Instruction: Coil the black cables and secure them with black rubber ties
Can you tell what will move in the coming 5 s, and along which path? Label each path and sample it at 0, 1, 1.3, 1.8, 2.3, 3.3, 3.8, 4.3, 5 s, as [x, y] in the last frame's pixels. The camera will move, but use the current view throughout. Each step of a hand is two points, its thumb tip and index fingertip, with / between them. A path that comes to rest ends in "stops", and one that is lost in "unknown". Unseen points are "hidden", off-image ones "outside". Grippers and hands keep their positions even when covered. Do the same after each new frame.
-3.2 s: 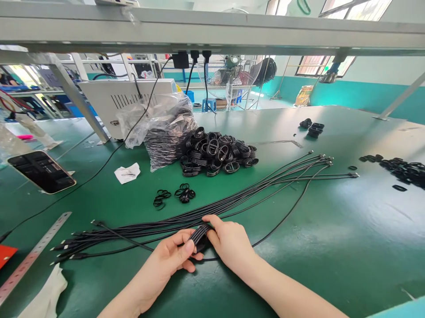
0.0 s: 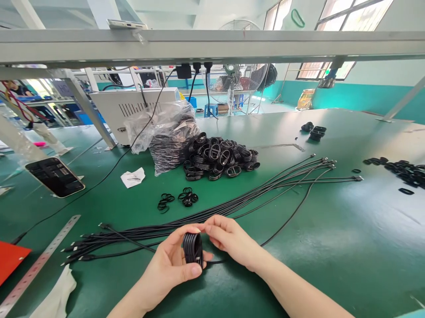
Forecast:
black cable: [193, 248] [193, 244] [193, 246] [198, 231] [202, 145] hidden hidden hidden hidden
black cable: [264, 244] [264, 244] [264, 244] [264, 244] [264, 244] [306, 198] [317, 219] [320, 277] [290, 265]
left hand: [203, 265]/[198, 231] [192, 235]/[199, 220] [195, 240]/[203, 227] [181, 227]/[192, 217] [166, 218]/[168, 210] [187, 244]/[193, 254] outside/[238, 309] outside/[221, 270] outside/[214, 288]
right hand: [208, 225]/[209, 232] [188, 280]/[192, 220] [189, 271]/[187, 225] [195, 251]/[197, 210] [198, 150]/[201, 132] [230, 230]/[214, 220] [199, 247]/[210, 250] unknown

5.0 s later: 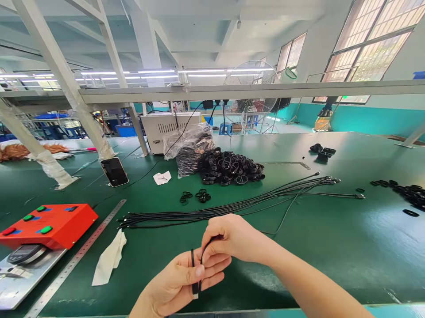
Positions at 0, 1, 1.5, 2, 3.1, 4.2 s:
black cable: [274, 235] [272, 269] [205, 266] [201, 284] [188, 283] [187, 297]
left hand: [205, 271]/[221, 249] [190, 253]/[201, 229] [204, 276]/[222, 259] [220, 296]/[231, 272] [189, 258]/[199, 233] [200, 279]/[209, 256]
right hand: [210, 246]/[206, 251] [209, 303]/[214, 308] [206, 249]/[208, 254] [200, 263]/[207, 274] [209, 309]/[209, 308] [210, 313]/[210, 317]

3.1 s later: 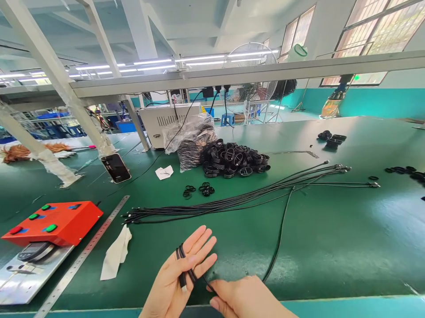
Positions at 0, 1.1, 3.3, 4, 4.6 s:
black cable: [194, 276] [195, 288] [199, 287] [175, 267] [195, 263]
left hand: [194, 252]/[203, 227] [206, 272]/[214, 250] [216, 288]/[232, 306] [160, 238]/[175, 219] [204, 251]/[214, 252]
right hand: [216, 299]/[216, 298] [217, 306]/[217, 310] [210, 282]/[221, 286] [227, 273]/[228, 284] [216, 259]/[222, 264]

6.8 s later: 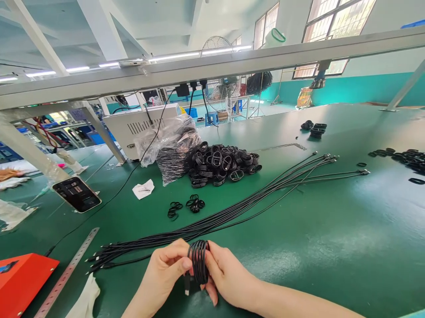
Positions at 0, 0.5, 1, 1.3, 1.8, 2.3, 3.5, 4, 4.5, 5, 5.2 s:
black cable: [198, 262] [200, 263] [195, 263] [194, 259] [196, 254] [205, 260] [171, 232] [173, 233] [176, 242] [174, 245] [162, 240]
black rubber tie: hidden hidden hidden hidden hidden hidden [194, 208] [182, 218] [177, 231] [171, 242] [174, 248]
left hand: [195, 256]/[199, 264] [193, 240]/[193, 228] [191, 236]/[197, 236] [192, 237]/[198, 236] [202, 246]/[206, 243] [211, 255]/[208, 261] [165, 222]/[171, 247] [163, 223]/[181, 238] [184, 230]/[187, 244] [179, 232]/[180, 250] [167, 230]/[173, 244]
right hand: [197, 251]/[202, 262] [194, 248]/[193, 262] [196, 251]/[199, 270] [200, 255]/[207, 281] [204, 256]/[209, 267] [209, 254]/[209, 250] [200, 213]/[195, 209] [179, 210]/[185, 218] [179, 229]/[183, 236] [178, 240]/[175, 246] [184, 246]/[174, 255]

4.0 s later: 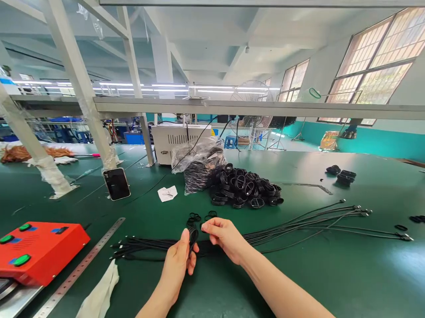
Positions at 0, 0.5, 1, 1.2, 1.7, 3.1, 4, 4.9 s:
black cable: [192, 240] [193, 251] [191, 253] [182, 244] [208, 249] [204, 250] [197, 251] [200, 249]
black rubber tie: [202, 228] [200, 239] [194, 247] [193, 256] [209, 266] hidden hidden hidden
left hand: [186, 227]/[197, 249] [203, 241]/[201, 256] [198, 241]/[194, 260] [189, 235]/[189, 252] [206, 247]/[204, 269] [210, 257]/[199, 229] [210, 266]/[204, 238] [196, 247]/[196, 222]
right hand: [202, 220]/[204, 229] [202, 237]/[204, 245] [200, 248]/[196, 253] [204, 257]/[192, 262] [208, 275]/[203, 232] [211, 247]/[202, 234] [204, 273]/[202, 269] [206, 234]/[207, 241]

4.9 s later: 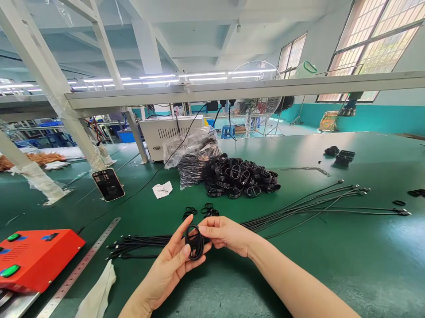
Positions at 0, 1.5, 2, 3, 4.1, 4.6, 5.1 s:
black cable: [195, 243] [194, 246] [197, 248] [228, 263] [229, 253] stops
left hand: [190, 242]/[191, 216] [205, 256]/[200, 227] [204, 260]/[202, 227] [238, 286]/[233, 230] [234, 268]/[233, 269] [234, 267]/[229, 264] [233, 268]/[226, 262]
right hand: [199, 229]/[201, 234] [198, 244]/[199, 245] [197, 249]/[205, 250] [231, 254]/[239, 259] [232, 265]/[243, 262] [230, 264]/[243, 259] [229, 265]/[241, 259]

